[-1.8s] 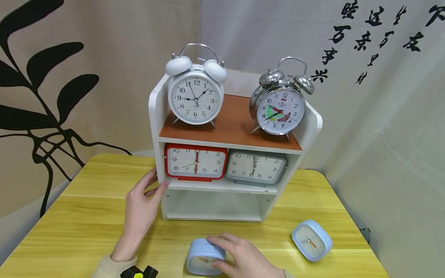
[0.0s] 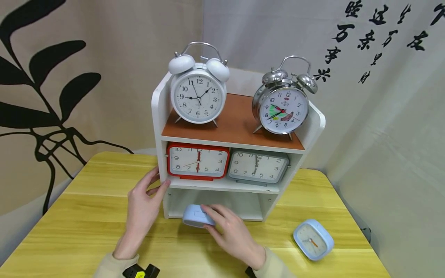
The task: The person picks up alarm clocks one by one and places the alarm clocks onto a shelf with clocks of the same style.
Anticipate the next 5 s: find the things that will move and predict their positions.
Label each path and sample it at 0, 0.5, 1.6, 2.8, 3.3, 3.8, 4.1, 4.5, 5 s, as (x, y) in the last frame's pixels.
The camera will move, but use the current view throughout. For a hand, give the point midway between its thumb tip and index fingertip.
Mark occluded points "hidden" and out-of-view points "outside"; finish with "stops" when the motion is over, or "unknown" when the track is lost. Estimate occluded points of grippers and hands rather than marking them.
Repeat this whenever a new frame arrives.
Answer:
small light blue alarm clock: (200, 217) (197, 210) (193, 203) stops
right hand: (199, 216) (195, 209) (192, 201) (192, 197) (191, 197) (191, 197) (192, 197) (191, 197) (188, 204)

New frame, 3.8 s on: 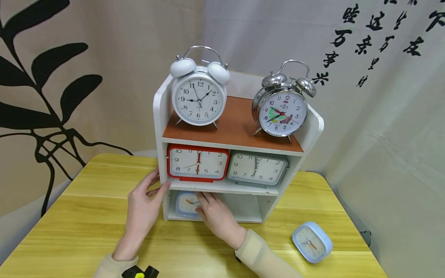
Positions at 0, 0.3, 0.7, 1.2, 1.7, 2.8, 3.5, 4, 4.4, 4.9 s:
right hand: (191, 199) (191, 199) (191, 199) (188, 205) (191, 218) (250, 219) (283, 220) (296, 223) (303, 226) (309, 230)

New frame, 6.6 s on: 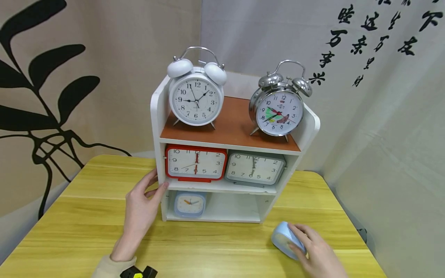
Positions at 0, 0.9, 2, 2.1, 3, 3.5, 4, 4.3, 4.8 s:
small light blue alarm clock: (289, 240) (266, 234) (245, 215) (245, 214) (240, 208) stops
right hand: (283, 234) (262, 231) (241, 215) (239, 213) (236, 207) (235, 205) (235, 202) stops

